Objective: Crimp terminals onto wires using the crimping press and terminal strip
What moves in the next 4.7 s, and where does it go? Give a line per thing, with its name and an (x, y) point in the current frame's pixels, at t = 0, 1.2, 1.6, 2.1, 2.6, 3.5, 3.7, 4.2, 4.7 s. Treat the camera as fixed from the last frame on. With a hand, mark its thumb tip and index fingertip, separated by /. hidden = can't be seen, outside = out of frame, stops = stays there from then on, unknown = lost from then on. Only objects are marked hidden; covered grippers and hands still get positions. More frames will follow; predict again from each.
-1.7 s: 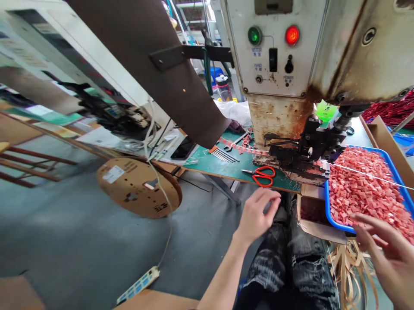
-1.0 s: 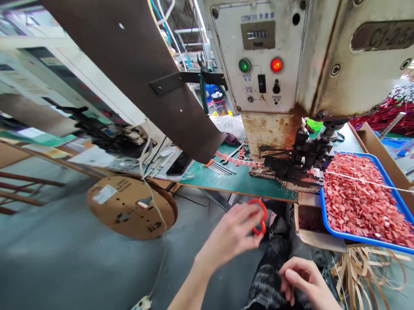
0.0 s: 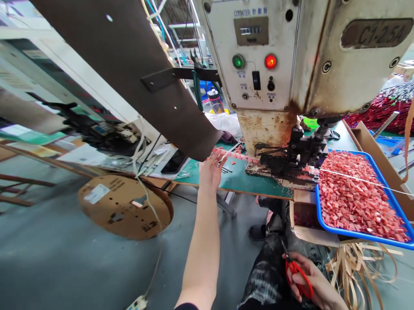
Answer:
red-handled scissors: (295, 272) (311, 204) (310, 202) (305, 265) (306, 255) (308, 240) (309, 245) (278, 287) (278, 283)
strip of red terminals: (235, 156) (239, 165) (238, 164) (238, 166) (240, 166) (239, 164) (239, 165) (237, 162) (240, 165)
left hand: (218, 152)/(214, 150) (231, 162)/(226, 160) (216, 153)/(215, 152) (222, 156)/(218, 155) (227, 157)/(225, 156) (228, 157)/(227, 156) (229, 157)/(227, 155) (216, 147)/(215, 147) (225, 153)/(225, 154)
right hand: (294, 278)/(282, 258) (307, 199)/(308, 200) (307, 198)/(306, 200) (301, 261)/(297, 251) (304, 253)/(294, 242) (306, 238)/(296, 229) (307, 243)/(299, 233) (276, 293)/(264, 280) (265, 295)/(265, 279)

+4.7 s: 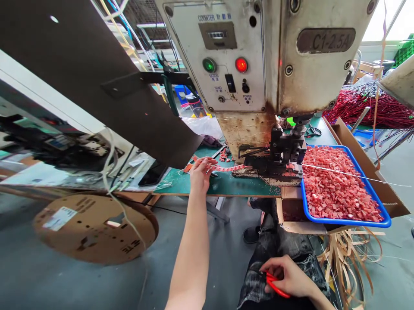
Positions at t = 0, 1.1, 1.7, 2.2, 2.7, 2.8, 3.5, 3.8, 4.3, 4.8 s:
red-handled scissors: (272, 282) (229, 181) stops
strip of red terminals: (225, 170) (221, 171) (221, 168) (219, 166) (219, 169) (217, 170) (221, 172) (221, 171) (218, 172) (219, 176)
left hand: (208, 159)/(209, 159) (200, 156)/(199, 153) (193, 156)/(191, 157) (194, 154)/(193, 156) (194, 155)/(193, 156) (189, 153)/(191, 155) (204, 159)/(201, 157) (203, 160)/(201, 157) (186, 158)/(189, 159) (196, 162)/(196, 161)
right hand: (259, 296)/(259, 280) (230, 188)/(226, 186) (231, 194)/(224, 193) (314, 197)/(303, 190) (329, 197)/(321, 197) (329, 202)/(321, 199) (253, 257)/(254, 258) (255, 255)/(254, 255) stops

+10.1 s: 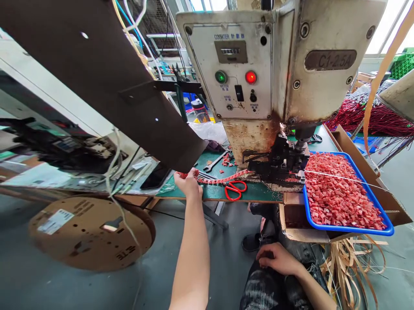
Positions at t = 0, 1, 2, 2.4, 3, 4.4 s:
red-handled scissors: (233, 188) (233, 188) (233, 188) (233, 188) (233, 188) (234, 203)
right hand: (259, 263)/(254, 263) (260, 263)/(254, 263) (260, 263)/(254, 263) (260, 263)/(254, 263) (260, 262)/(254, 263) (241, 208)/(233, 201)

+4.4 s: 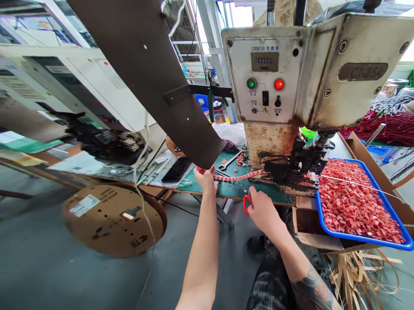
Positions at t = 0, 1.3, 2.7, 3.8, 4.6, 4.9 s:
red-handled scissors: (247, 201) (342, 260) (341, 214) (334, 198) (298, 284) (282, 261)
left hand: (211, 165)/(203, 166) (212, 164)/(203, 165) (213, 164)/(203, 164) (221, 163)/(208, 161) stops
right hand: (255, 206)/(248, 199) (353, 256)/(327, 238) (346, 203)/(340, 214) (336, 188)/(334, 198) (288, 295)/(292, 280) (273, 264)/(277, 255)

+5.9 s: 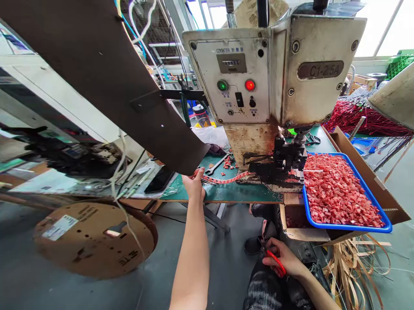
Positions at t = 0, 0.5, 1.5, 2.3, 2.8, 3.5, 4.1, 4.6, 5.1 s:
left hand: (204, 167)/(192, 167) (204, 166)/(192, 166) (206, 166)/(197, 167) (204, 165)/(200, 167) (193, 161)/(189, 157) (200, 166)/(197, 166) (209, 173)/(205, 172) (203, 167)/(201, 167) (205, 168)/(203, 169)

